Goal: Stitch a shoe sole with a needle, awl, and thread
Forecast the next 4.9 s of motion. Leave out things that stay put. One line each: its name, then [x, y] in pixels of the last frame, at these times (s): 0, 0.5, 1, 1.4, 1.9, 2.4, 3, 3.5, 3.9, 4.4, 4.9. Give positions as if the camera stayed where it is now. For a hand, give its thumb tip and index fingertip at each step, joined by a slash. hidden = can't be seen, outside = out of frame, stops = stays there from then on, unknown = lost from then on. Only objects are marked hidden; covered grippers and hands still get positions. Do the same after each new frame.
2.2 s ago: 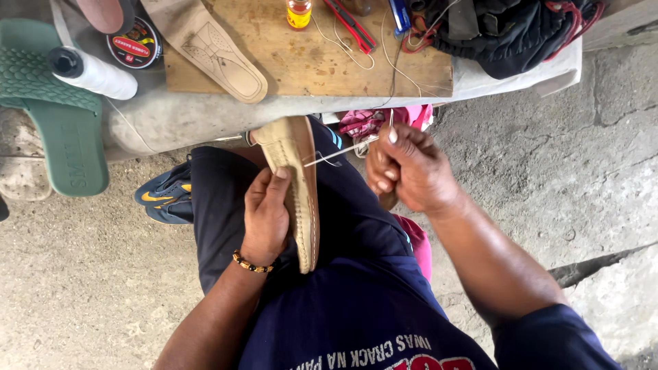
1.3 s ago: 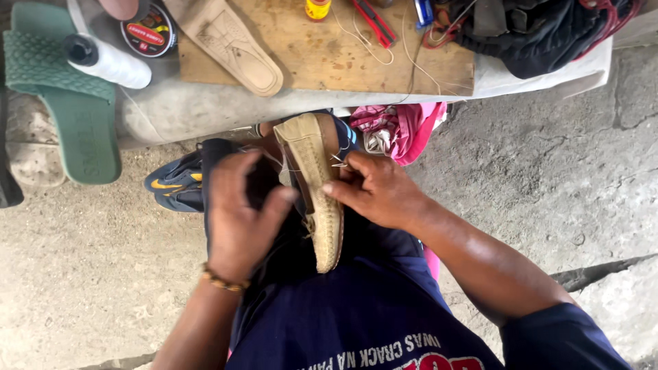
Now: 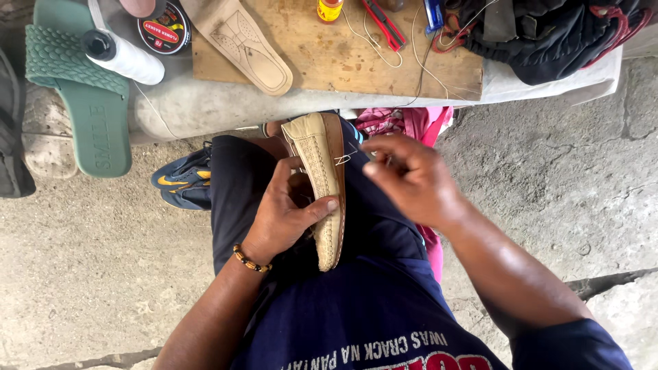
stitching awl with wooden handle: [378, 160] [379, 199] [374, 194] [370, 190] [365, 185] [366, 185] [352, 181] [357, 180] hidden hidden hidden
white stitching thread: [343, 158] [347, 166] [340, 172] [353, 159] [351, 191] [352, 191] [351, 196] [309, 180] [354, 188] [368, 161] [282, 166]
left hand: [336, 202]/[312, 166] [336, 204]/[318, 187] [276, 166]/[263, 186] [343, 191]/[331, 183] [336, 198]/[330, 190] [337, 199]/[331, 189] [338, 198]/[331, 193] [296, 187]/[308, 183] [323, 195]/[330, 188] [330, 169]/[330, 182] [216, 165]/[207, 150]
right hand: [367, 168]/[364, 144] [361, 170]/[369, 180] [330, 182]/[356, 184] [375, 158]/[375, 143] [382, 197]/[361, 176] [390, 196]/[360, 178] [371, 187]/[347, 177] [362, 187]/[367, 184] [343, 187]/[386, 182] [385, 156]/[388, 168] [342, 187]/[358, 187]

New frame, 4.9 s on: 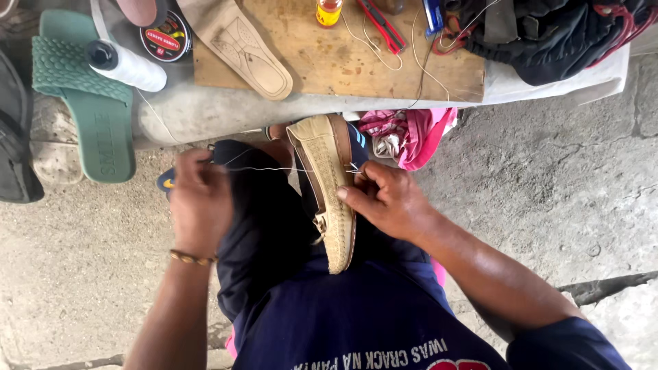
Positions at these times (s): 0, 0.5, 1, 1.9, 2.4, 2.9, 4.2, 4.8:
stitching awl with wooden handle: hidden [373, 162] [381, 177] hidden hidden [386, 180] [357, 189] [371, 171]
white stitching thread: [283, 170] [361, 166] [355, 173] [351, 173] [345, 179] [346, 182] [356, 197] [326, 179]
left hand: [218, 169]/[209, 154] [352, 208]/[319, 142] [342, 209]/[319, 149] [336, 210]/[325, 190] [278, 171]/[261, 193] [343, 202]/[331, 189] [341, 208]/[336, 194] [313, 191]/[309, 176]
right hand: [342, 191]/[359, 191] [380, 168]/[370, 161] [381, 183]/[370, 177] [364, 175]/[359, 169] [334, 191]/[360, 193] [373, 181]/[368, 163] [387, 197]/[354, 187] [390, 180]/[376, 170]

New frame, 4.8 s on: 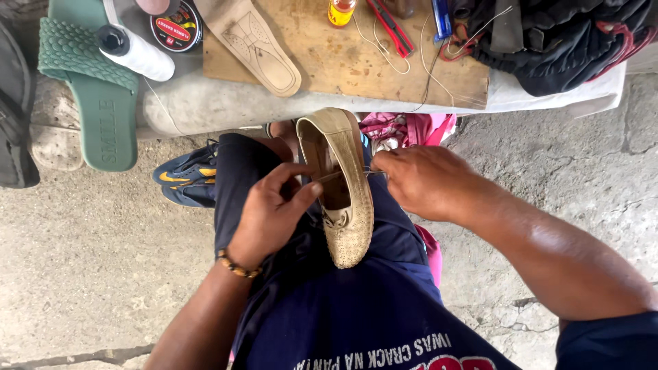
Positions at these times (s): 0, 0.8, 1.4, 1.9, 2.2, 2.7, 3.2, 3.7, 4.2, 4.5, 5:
beige loafer with brown sole: [344, 186] [336, 189] [333, 186] [333, 183] [335, 178] [336, 184] [335, 185] [331, 189] stops
stitching awl with wooden handle: [374, 172] hidden hidden hidden [359, 182] [372, 179] [383, 190] [388, 195] [394, 201] hidden hidden
white stitching thread: [329, 177] [362, 179] [364, 162] [283, 163] [357, 168] [358, 179] [357, 178] [352, 169] [352, 176] stops
left hand: [316, 188]/[313, 174] [336, 193]/[345, 186] [337, 190]/[323, 147] [239, 164]/[226, 147] [340, 196]/[319, 167] [340, 194]/[325, 160] [340, 191]/[329, 172] [333, 186]/[318, 185] [330, 187]/[320, 185] [331, 186]/[325, 180] [324, 185]/[318, 194]
right hand: [393, 181]/[379, 170] [357, 189]/[393, 186] [374, 181]/[380, 181] [342, 189]/[364, 190] [356, 191]/[363, 208] [384, 182]/[370, 174] [389, 193]/[376, 184] [366, 174]/[358, 146] [372, 166]/[368, 185] [360, 183]/[361, 189] [334, 185]/[362, 183]

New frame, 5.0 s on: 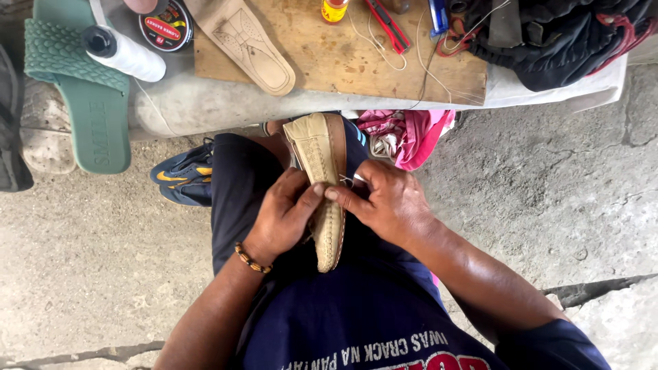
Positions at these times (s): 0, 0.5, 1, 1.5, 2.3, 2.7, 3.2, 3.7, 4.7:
beige loafer with brown sole: [326, 189] [325, 187] [327, 190] [327, 190] [327, 191] [345, 189] [343, 189] [340, 191] [303, 212]
stitching awl with wooden handle: hidden hidden [368, 183] [367, 199] [355, 197] [388, 175] [376, 181] [373, 189] [332, 190]
white stitching thread: [347, 180] [347, 179] [352, 186] [352, 185] [350, 187] [322, 181] [319, 187] [367, 179] [323, 186]
left hand: [320, 185]/[315, 194] [301, 172]/[292, 178] [342, 210]/[335, 195] [336, 213]/[332, 197] [341, 217]/[337, 199] [333, 191]/[330, 170] [298, 191]/[308, 190] [329, 204]/[346, 192] [302, 219]/[306, 206]
right hand: [330, 186]/[359, 183] [342, 189]/[357, 180] [386, 203]/[366, 182] [389, 210]/[364, 191] [376, 206]/[348, 197] [402, 177]/[391, 174] [387, 182]/[386, 182] [368, 199]/[387, 194] [319, 201]/[351, 194]

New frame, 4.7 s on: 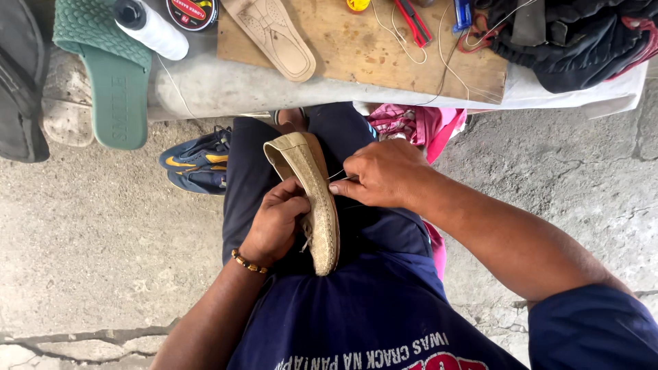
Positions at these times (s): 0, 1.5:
white stitching thread: [336, 174] [350, 176]
left hand: [313, 205]/[318, 192] [309, 198]/[300, 205]
right hand: [331, 188]/[363, 184] [376, 161]/[377, 164]

